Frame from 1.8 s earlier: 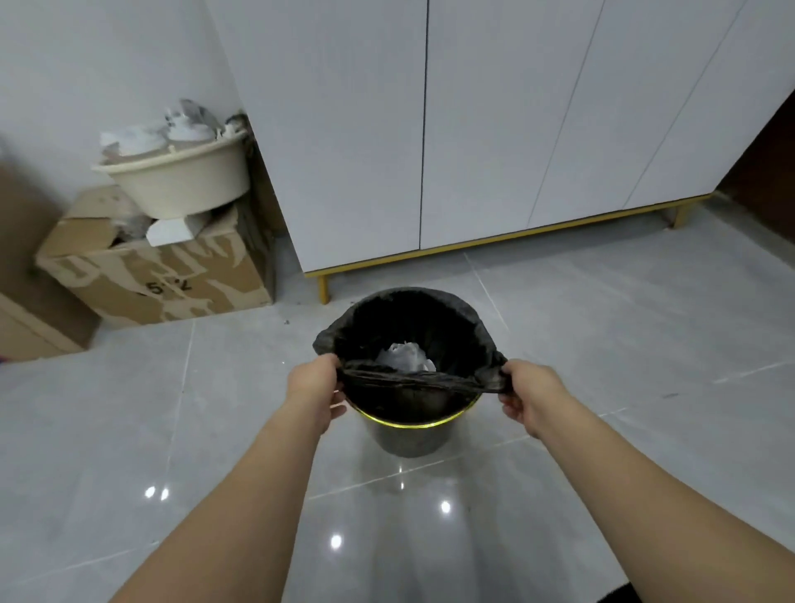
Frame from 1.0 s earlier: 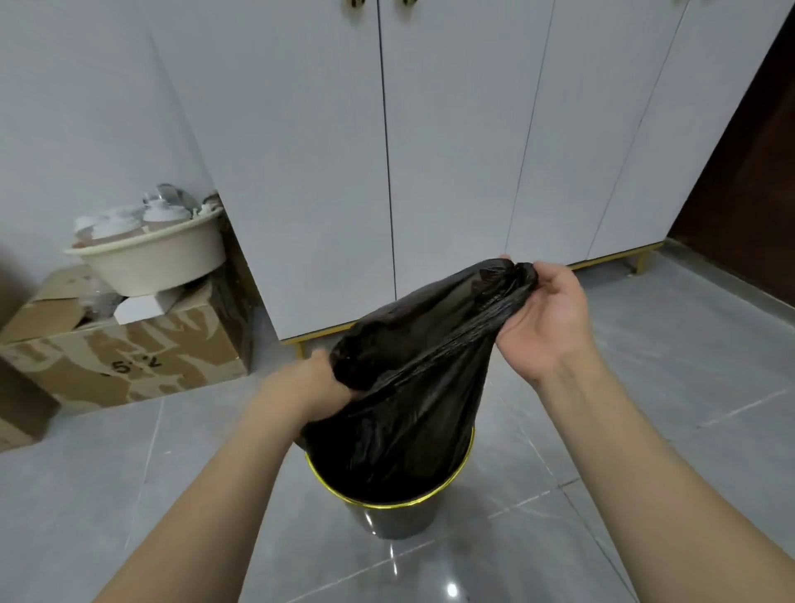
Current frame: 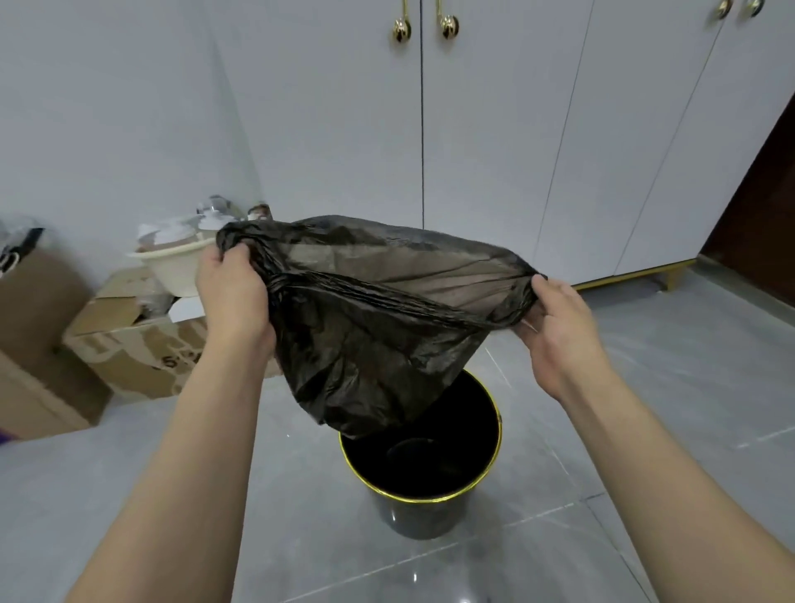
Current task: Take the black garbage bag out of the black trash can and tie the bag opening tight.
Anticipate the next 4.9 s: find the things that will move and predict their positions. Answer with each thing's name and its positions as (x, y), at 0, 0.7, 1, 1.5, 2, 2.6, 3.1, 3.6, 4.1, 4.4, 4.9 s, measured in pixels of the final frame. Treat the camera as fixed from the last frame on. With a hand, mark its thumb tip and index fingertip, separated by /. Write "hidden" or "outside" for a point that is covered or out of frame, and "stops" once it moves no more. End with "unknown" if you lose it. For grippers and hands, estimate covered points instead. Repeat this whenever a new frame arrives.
black garbage bag: (375, 317) (236, 438) (250, 515) (246, 493) (211, 521) (206, 537) (217, 555) (233, 551) (257, 545) (269, 510) (285, 515)
left hand: (246, 250)/(251, 239) (145, 445)/(147, 452) (162, 479)/(134, 463) (232, 474)/(225, 477) (175, 471)/(174, 464) (135, 576)/(135, 574) outside outside (198, 599)/(205, 577) (235, 572)/(249, 563) outside
right hand: (533, 278)/(529, 283) (356, 381)/(348, 379) (342, 408)/(336, 407) (286, 433)/(303, 375) (257, 386)/(250, 388) (257, 502)/(276, 454) (334, 531)/(342, 549) (280, 475)/(277, 484) (274, 450)/(252, 472) (269, 418)/(255, 419) (272, 557)/(262, 551)

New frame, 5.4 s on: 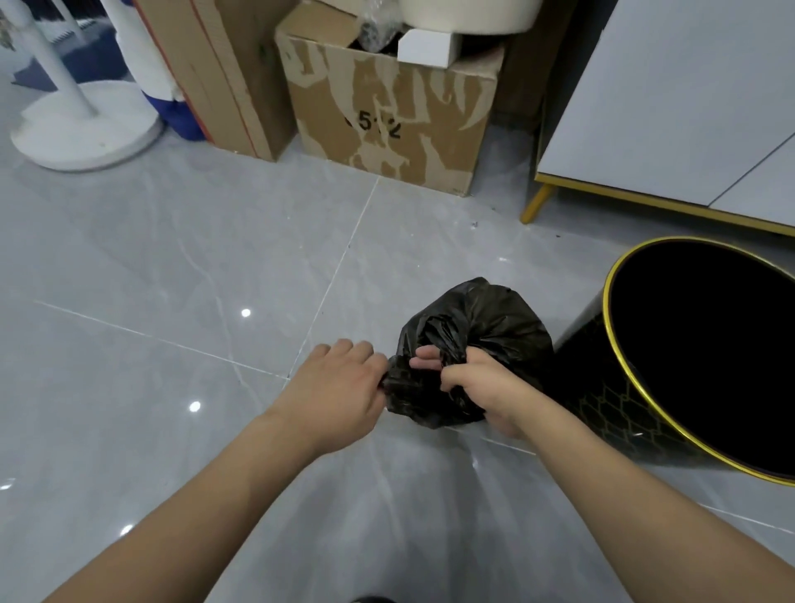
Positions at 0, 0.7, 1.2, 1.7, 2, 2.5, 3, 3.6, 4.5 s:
black garbage bag: (470, 346) (455, 369) (486, 378) (469, 407) (463, 407) (460, 404) (455, 405) (443, 396) (475, 391)
left hand: (384, 381)/(375, 379) (415, 343)/(410, 352) (463, 314)/(464, 330) (474, 318)/(472, 327) (480, 364)/(476, 341) (446, 362)/(451, 327) (425, 330)/(431, 348) (404, 357)/(387, 382) (443, 441)/(433, 443)
right hand: (443, 389)/(416, 360) (429, 405)/(461, 400) (527, 361)/(529, 356) (515, 358)/(487, 326) (504, 354)/(494, 357) (492, 365)/(473, 381) (501, 326)/(500, 363) (497, 420)/(517, 433) (474, 375)/(462, 387)

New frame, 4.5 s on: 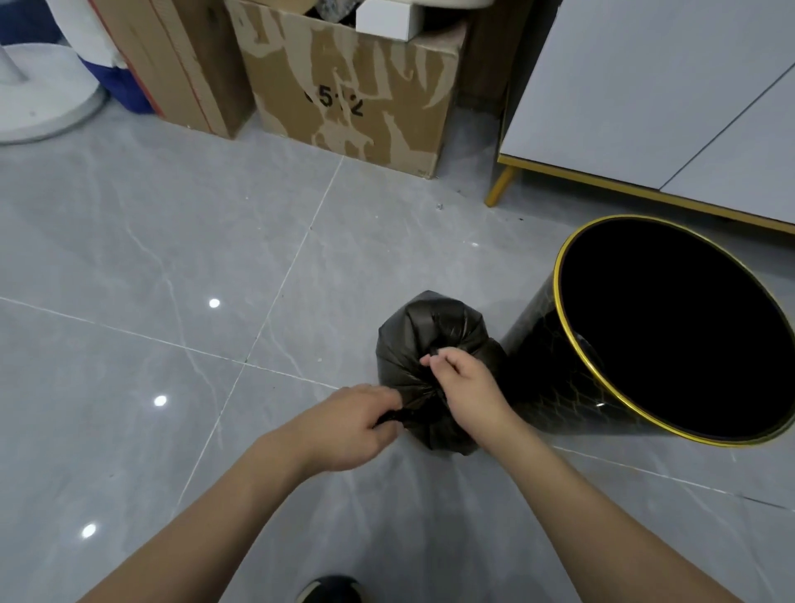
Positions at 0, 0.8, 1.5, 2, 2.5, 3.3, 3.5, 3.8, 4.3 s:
black garbage bag: (432, 369) (409, 381) (412, 374) (405, 375) (410, 397) (410, 404) (409, 409) (410, 395) (413, 395)
left hand: (399, 420)/(390, 423) (377, 334)/(383, 329) (399, 322)/(399, 319) (386, 337)/(382, 333) (404, 326)/(408, 326) (397, 355)/(427, 347) (401, 351)/(416, 354) (401, 367)/(420, 353) (397, 327)/(402, 344)
right hand: (432, 354)/(420, 366) (406, 378)/(432, 383) (424, 371)/(443, 379) (429, 358)/(448, 361) (442, 366)/(447, 365) (430, 374)/(421, 375) (438, 370)/(430, 374) (444, 358)/(433, 361) (443, 347)/(432, 349)

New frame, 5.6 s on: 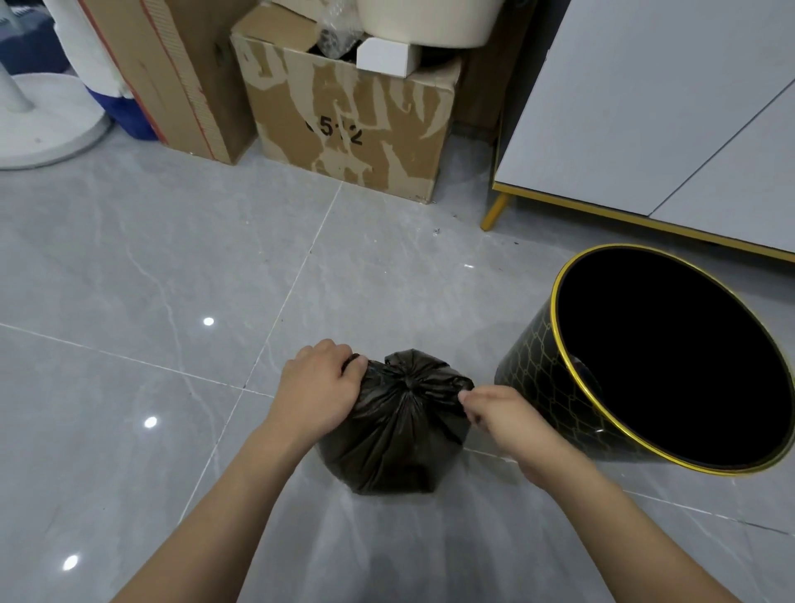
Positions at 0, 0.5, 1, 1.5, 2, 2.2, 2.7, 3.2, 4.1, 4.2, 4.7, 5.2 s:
black garbage bag: (397, 425) (430, 437) (425, 440) (426, 439) (428, 422) (421, 446) (426, 456) (436, 468) (428, 464) (429, 462) (434, 449) (413, 428)
left hand: (360, 352)/(345, 379) (400, 414)/(403, 418) (387, 389)/(384, 403) (388, 379)/(398, 384) (399, 379)/(411, 385) (400, 380)/(415, 385) (422, 420)/(408, 389) (420, 412)/(421, 408) (413, 395)/(419, 391) (414, 408)/(425, 400) (394, 386)/(396, 401) (360, 350)/(364, 370)
right hand: (463, 388)/(478, 415) (425, 403)/(412, 405) (390, 423)/(409, 413) (415, 413)/(418, 403) (438, 411)/(432, 400) (438, 408)/(434, 395) (434, 402)/(430, 399) (435, 410)/(431, 423) (436, 417)/(426, 413) (443, 416)/(429, 414) (451, 410)/(442, 399) (438, 377)/(430, 385)

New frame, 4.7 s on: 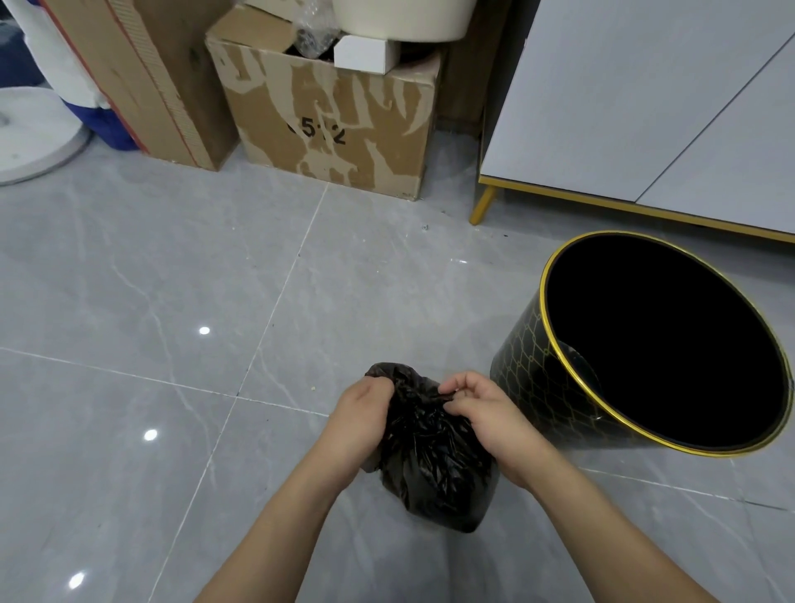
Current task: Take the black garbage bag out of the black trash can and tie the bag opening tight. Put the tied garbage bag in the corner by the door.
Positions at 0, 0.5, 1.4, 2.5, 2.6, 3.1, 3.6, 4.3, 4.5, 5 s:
black garbage bag: (430, 448) (409, 428) hidden hidden hidden hidden hidden outside outside hidden
left hand: (387, 386)/(389, 401) (351, 351)/(356, 371) unknown
right hand: (446, 407)/(436, 396) (432, 374)/(424, 383) unknown

